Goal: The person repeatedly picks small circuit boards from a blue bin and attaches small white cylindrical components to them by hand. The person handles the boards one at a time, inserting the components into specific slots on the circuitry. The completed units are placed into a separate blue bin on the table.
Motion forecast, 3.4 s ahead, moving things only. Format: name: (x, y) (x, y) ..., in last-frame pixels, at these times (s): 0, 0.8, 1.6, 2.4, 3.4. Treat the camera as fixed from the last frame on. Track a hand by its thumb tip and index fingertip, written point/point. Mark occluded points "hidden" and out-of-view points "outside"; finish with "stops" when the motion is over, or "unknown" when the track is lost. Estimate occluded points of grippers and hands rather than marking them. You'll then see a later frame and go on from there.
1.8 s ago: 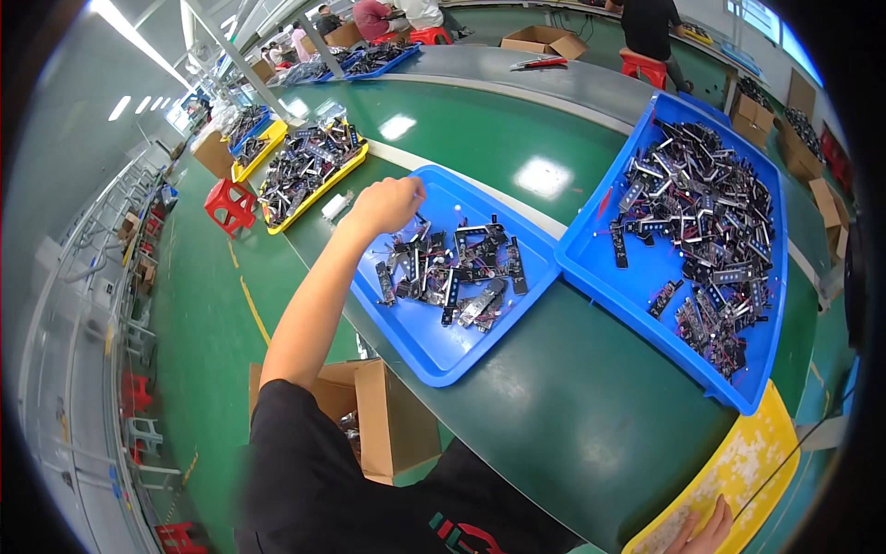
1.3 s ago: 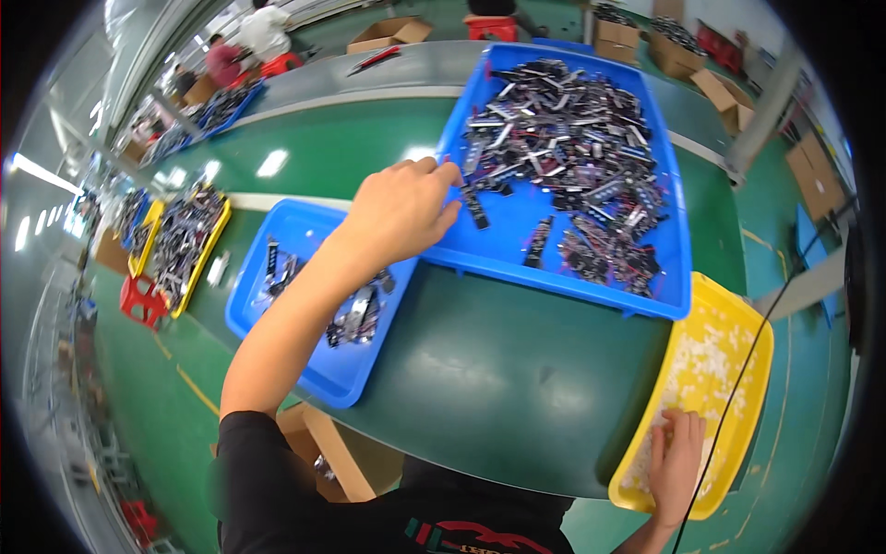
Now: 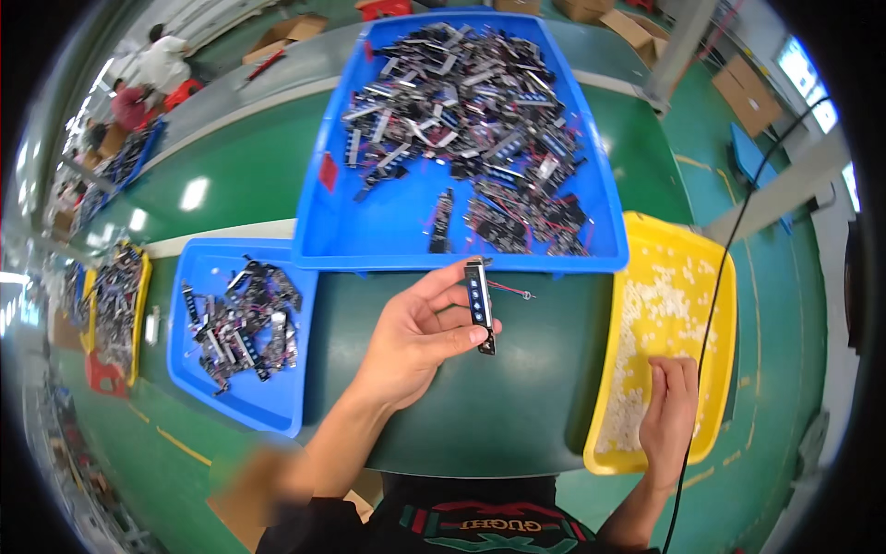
black circuit board with wires: (479, 305) (453, 315) (441, 337) (437, 336) hidden
small white cylindrical cap: hidden (510, 336) (499, 352) (488, 359) hidden
left hand: (482, 336)/(472, 260) (472, 350)/(456, 272) (481, 368)/(457, 303) (477, 365)/(448, 298) (255, 327)/(234, 300)
right hand: (661, 369)/(657, 363) (513, 348)/(515, 323) (503, 365)/(511, 349) (495, 371)/(504, 353) (459, 394)/(474, 384)

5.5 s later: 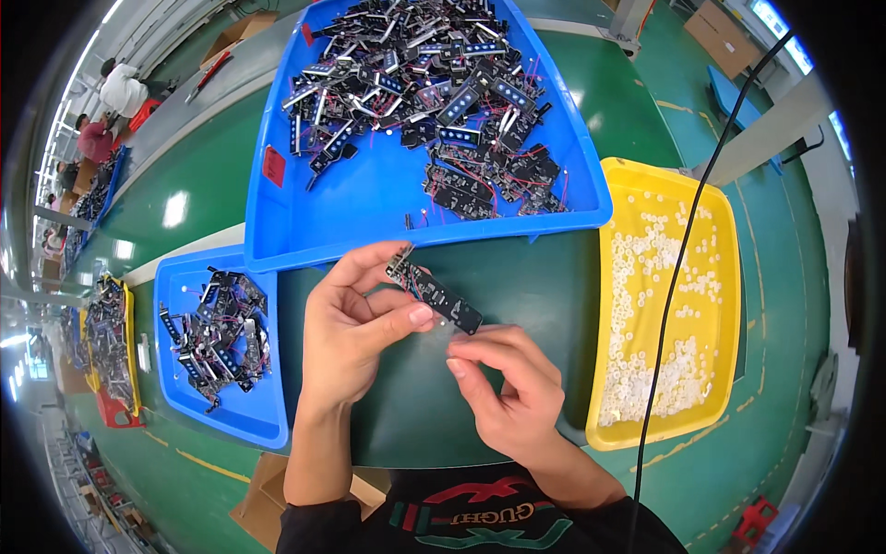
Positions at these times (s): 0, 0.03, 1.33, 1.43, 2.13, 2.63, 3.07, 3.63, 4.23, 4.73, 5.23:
black circuit board with wires: (435, 294) (436, 292) (447, 328) (449, 329) (478, 341) (443, 348) (443, 340) (455, 346) (401, 329) (193, 379) hidden
small white cylindrical cap: hidden hidden (472, 349) (473, 352) (498, 370) (482, 366) (468, 362) (478, 368) (432, 341) hidden hidden
left hand: (421, 301)/(402, 245) (423, 307)/(401, 245) (456, 351)/(431, 298) (457, 349)/(435, 298) (454, 355)/(451, 307) (464, 379)/(465, 307) (459, 373)/(460, 311) (469, 377)/(471, 322) (411, 355)/(404, 300) (201, 381)/(193, 363) (334, 274)/(331, 272)
right hand: (452, 362)/(456, 347) (455, 360)/(458, 345) (468, 356)/(479, 348) (467, 358)/(477, 350) (478, 371)/(509, 365) (467, 373)/(480, 347) (465, 367)/(470, 347) (469, 370)/(477, 353) (469, 368)/(490, 317) (632, 355)/(650, 319) (627, 355)/(633, 338)

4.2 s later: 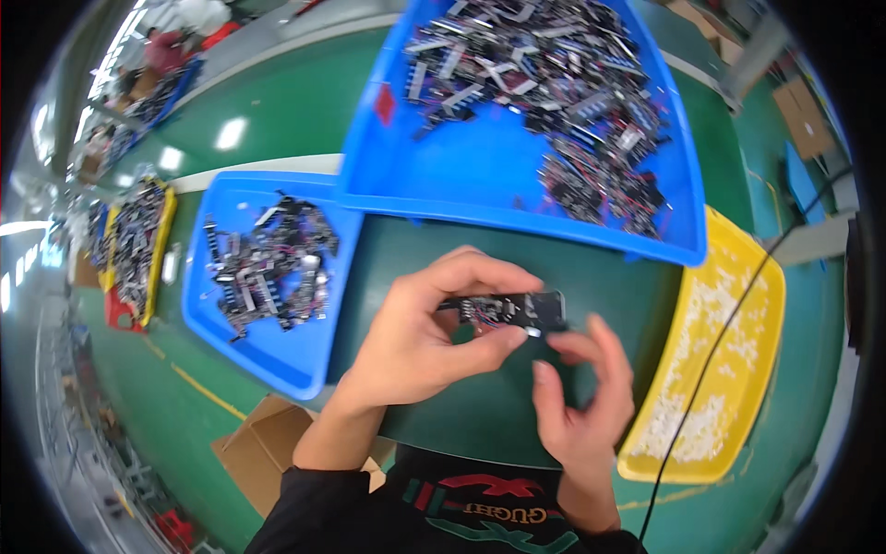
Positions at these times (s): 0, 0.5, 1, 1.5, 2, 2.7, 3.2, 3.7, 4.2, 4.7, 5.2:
black circuit board with wires: (505, 310) (228, 303) hidden hidden hidden hidden hidden hidden hidden hidden hidden
black circuit board with wires: hidden hidden hidden hidden (481, 193) (526, 268) (588, 314) (572, 320) (561, 315) (564, 332) (572, 334)
small white cylindrical cap: hidden hidden hidden hidden hidden (578, 348) (637, 337) (621, 333) (599, 338) (587, 350) hidden
left hand: (508, 341)/(515, 282) (235, 307)/(231, 286) (445, 233)/(442, 230) (537, 159)/(532, 153) (454, 155)/(450, 130) (494, 238)/(488, 226) (574, 343)/(579, 303) (575, 329)/(559, 309) (567, 330)/(539, 312) (571, 343)/(553, 321) (578, 351)/(552, 326)
right hand: (546, 367)/(591, 322) (672, 395)/(698, 367) (668, 394)/(679, 380) (662, 391)/(670, 389) (691, 384)/(698, 380) (571, 359)/(586, 335) (626, 357)/(643, 325) (595, 357)/(628, 316) (575, 357)/(608, 325) (575, 351)/(598, 337) (577, 353)/(596, 347)

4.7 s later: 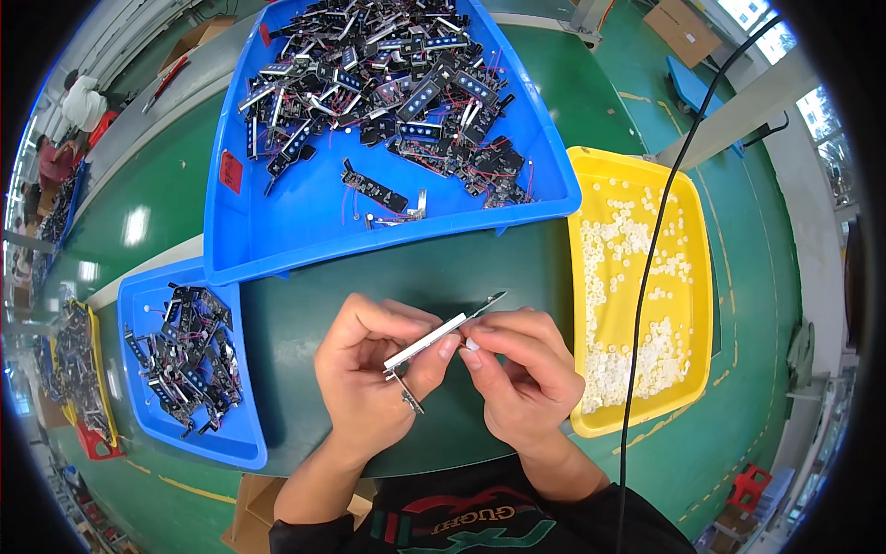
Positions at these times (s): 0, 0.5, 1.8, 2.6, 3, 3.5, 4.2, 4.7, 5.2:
black circuit board with wires: (375, 190) (375, 190) (375, 190) (323, 151) (378, 267) (409, 324) (414, 342) (414, 339) (404, 346)
small white cylindrical cap: hidden hidden hidden hidden hidden (479, 337) (458, 350) (451, 358) (441, 338)
left hand: (450, 343)/(418, 331) (459, 349)/(420, 335) (215, 275)/(187, 243) (280, 148)/(268, 133) (341, 272)/(343, 230) (426, 348)/(373, 318) (440, 356)/(379, 327) (439, 357)/(377, 326) (424, 345)/(367, 339)
right hand: (461, 347)/(473, 328) (464, 350)/(476, 338) (598, 337)/(603, 325) (601, 332)/(610, 326) (607, 327)/(611, 320) (482, 350)/(491, 334) (457, 360)/(462, 341) (455, 370)/(464, 363) (456, 384)/(461, 363)

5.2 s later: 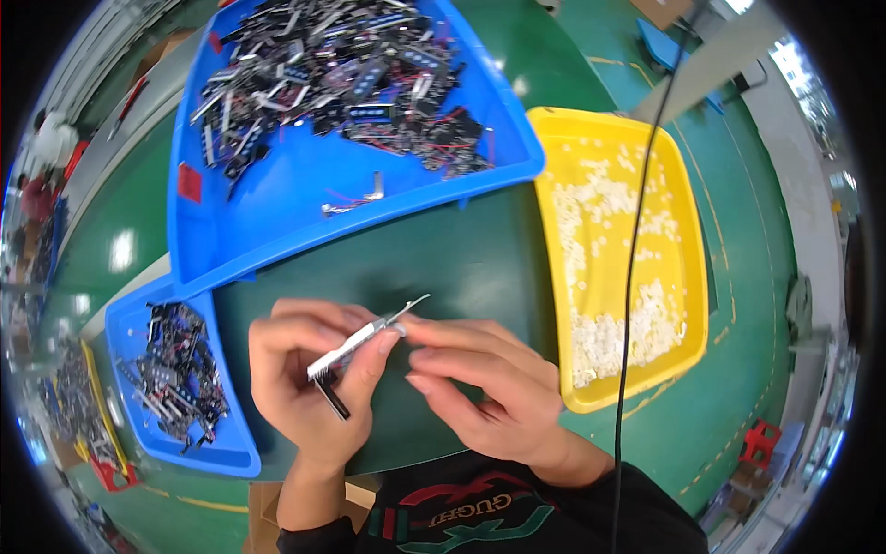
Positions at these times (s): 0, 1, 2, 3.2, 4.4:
black circuit board with wires: (359, 201) (359, 201) (328, 228) (363, 294) (362, 301)
left hand: (383, 338)/(318, 339) (202, 317)/(205, 306) (262, 269)/(282, 215) (398, 339)/(387, 303) (397, 337)/(394, 331)
right hand: (425, 376)/(425, 354) (587, 307)/(586, 289) (565, 343)/(575, 339) (435, 363)/(437, 334) (450, 358)/(441, 330)

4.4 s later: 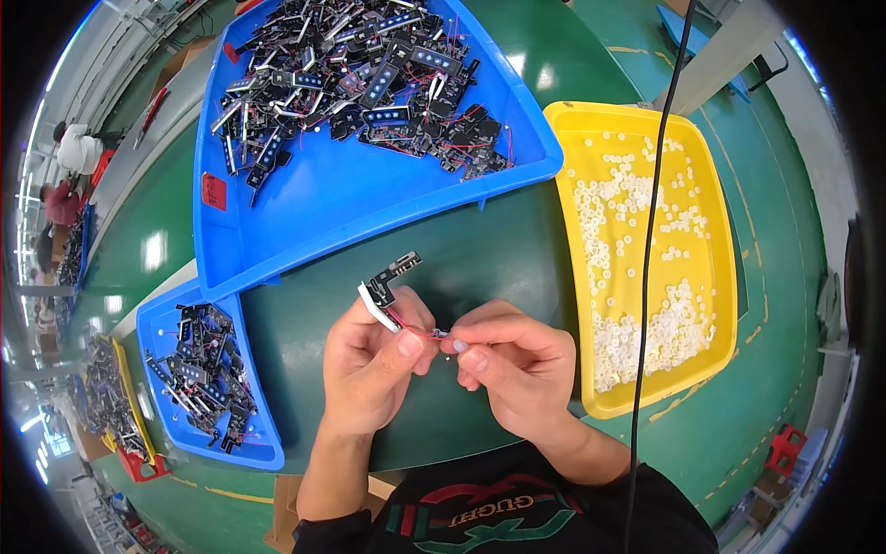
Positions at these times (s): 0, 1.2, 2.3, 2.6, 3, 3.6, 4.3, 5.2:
black circuit board with wires: (382, 302) (428, 326) (161, 379) hidden hidden hidden hidden hidden
black circuit board with wires: hidden hidden (439, 345) (439, 345) (439, 345) (456, 339) (438, 318) (429, 316)
left hand: (413, 338)/(413, 331) (445, 325)/(420, 309) (166, 388)/(165, 389) (210, 380)/(204, 361) (416, 350)/(420, 307) (453, 349)/(450, 334) (431, 342)/(430, 331) (432, 345)/(430, 331)
right hand: (468, 358)/(458, 330) (482, 317)/(444, 306) (612, 290)/(612, 270) (613, 297)/(621, 290) (621, 290)/(626, 277) (524, 366)/(527, 347) (447, 365)/(441, 355) (449, 354)/(438, 336)

